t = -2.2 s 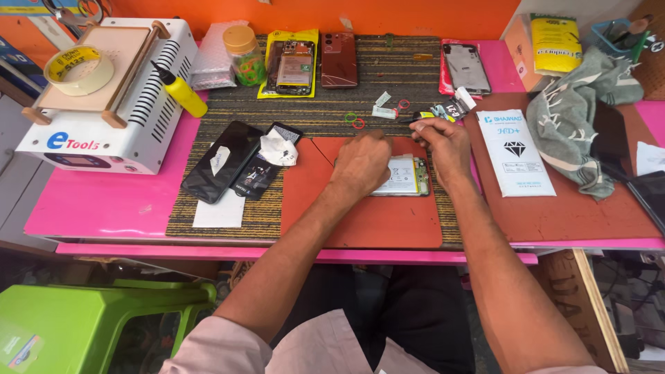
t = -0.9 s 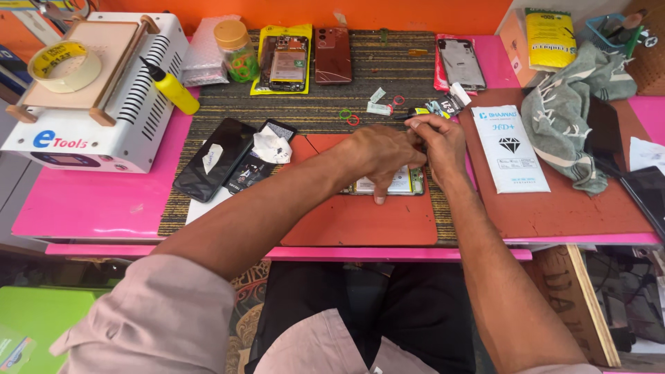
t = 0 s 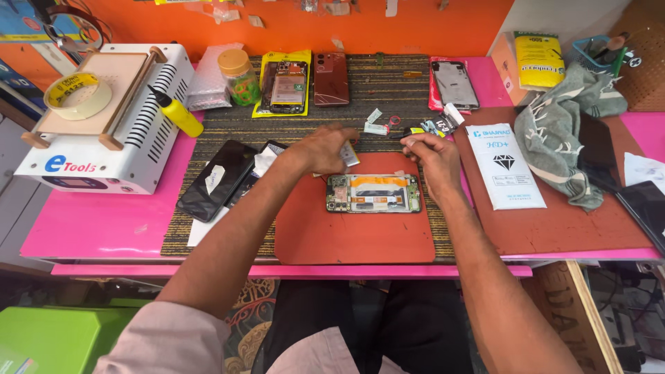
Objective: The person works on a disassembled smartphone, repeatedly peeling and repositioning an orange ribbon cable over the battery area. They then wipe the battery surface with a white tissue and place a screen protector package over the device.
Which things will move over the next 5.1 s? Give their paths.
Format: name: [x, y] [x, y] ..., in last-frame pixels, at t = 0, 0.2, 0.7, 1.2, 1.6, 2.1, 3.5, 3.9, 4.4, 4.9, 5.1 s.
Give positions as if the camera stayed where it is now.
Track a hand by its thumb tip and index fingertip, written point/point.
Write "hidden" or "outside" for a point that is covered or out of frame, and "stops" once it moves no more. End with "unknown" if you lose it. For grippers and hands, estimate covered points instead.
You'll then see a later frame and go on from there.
white phone battery: [345, 155] [323, 157] [323, 157] [323, 157] [323, 157] [323, 157] [323, 157] [323, 157] [323, 157] [323, 157] [333, 156]
orange ribbon cable: [379, 181] [379, 181] [379, 181] [379, 181] [379, 181] [379, 181] [376, 183] [380, 183] [382, 189] [370, 139] [373, 148]
left hand: [344, 170]/[357, 135] [367, 167]/[371, 158] [388, 192]/[406, 185] [381, 176]/[394, 165] [331, 178]/[334, 175] [342, 184]/[341, 182] [341, 199]/[341, 193] [345, 188]/[350, 187] [351, 180]/[351, 178] [342, 149]/[342, 142] [340, 168]/[334, 130]

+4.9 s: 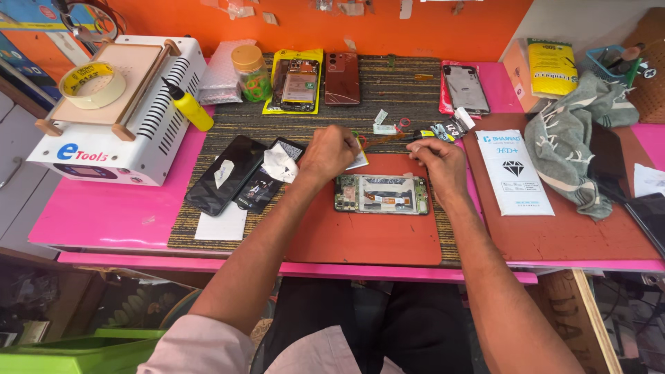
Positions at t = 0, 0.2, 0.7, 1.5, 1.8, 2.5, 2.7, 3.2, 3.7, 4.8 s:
white phone battery: [356, 158] [350, 154] [349, 166] [393, 194] [394, 195] [388, 197] stops
orange ribbon cable: [382, 140] [385, 149] [385, 149] [385, 149] [385, 149] [385, 152] [387, 148] [393, 164] [390, 190] [387, 188]
left hand: [353, 149]/[354, 142] [351, 168]/[346, 130] [347, 152]/[348, 142] [390, 180]/[392, 177] [391, 208]/[390, 194] [374, 164]/[370, 148] [368, 162]/[367, 158] [365, 167]/[365, 167] [364, 174]/[362, 172] [358, 175]/[352, 173]
right hand: [416, 149]/[409, 146] [415, 150]/[409, 147] [414, 151]/[407, 149] [416, 151]/[409, 148] [415, 151]/[408, 149] [412, 155]/[406, 151] [407, 157]/[402, 148] [407, 163]/[404, 142] [417, 157]/[414, 139] [379, 186]/[385, 158]

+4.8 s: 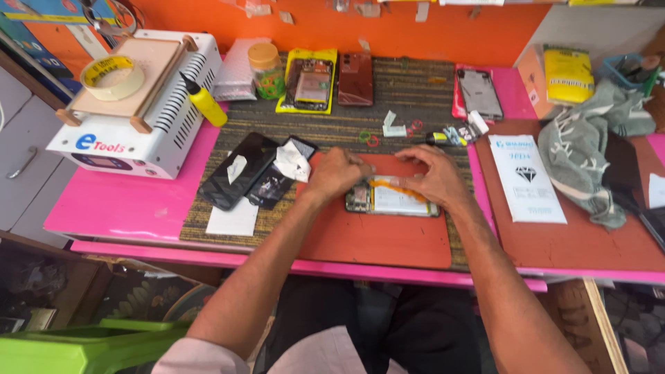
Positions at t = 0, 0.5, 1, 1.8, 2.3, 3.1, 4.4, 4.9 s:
orange ribbon cable: [399, 187] [389, 180] [390, 183] [389, 178] stops

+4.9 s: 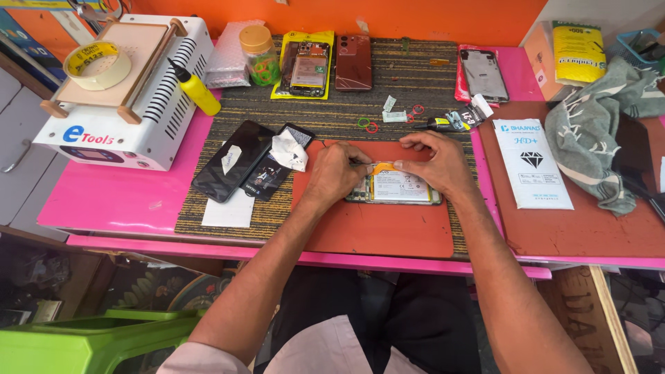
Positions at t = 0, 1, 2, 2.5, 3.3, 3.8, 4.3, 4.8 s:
orange ribbon cable: [389, 166] [389, 166] [387, 167] [401, 165] [394, 167] [394, 168] [395, 164] [406, 190]
left hand: [368, 169]/[367, 162] [367, 167]/[367, 160] [366, 168]/[367, 161] [369, 167]/[369, 159] [367, 168]/[370, 161] [366, 169]/[369, 163] [366, 165]/[367, 158] [354, 133]/[356, 131]
right hand: [395, 168]/[402, 143] [397, 167]/[401, 141] [392, 169]/[400, 143] [393, 169]/[399, 149] [408, 163]/[401, 155] [408, 163]/[402, 154] [408, 158]/[401, 148] [427, 136]/[418, 141]

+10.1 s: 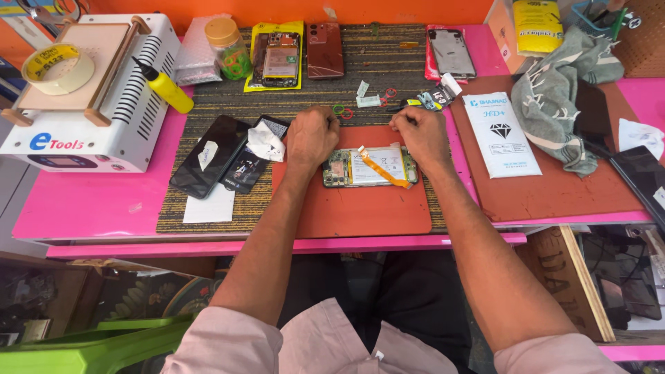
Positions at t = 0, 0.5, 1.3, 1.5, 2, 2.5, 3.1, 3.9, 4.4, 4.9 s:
left hand: [333, 120]/[333, 119] [333, 121]/[332, 120] [332, 119]/[331, 117] [332, 120]/[331, 118] [333, 120]/[331, 119] [333, 121]/[331, 120] [332, 122]/[332, 120] [333, 121]/[332, 120] [333, 121]/[331, 120] [350, 129]/[350, 123]

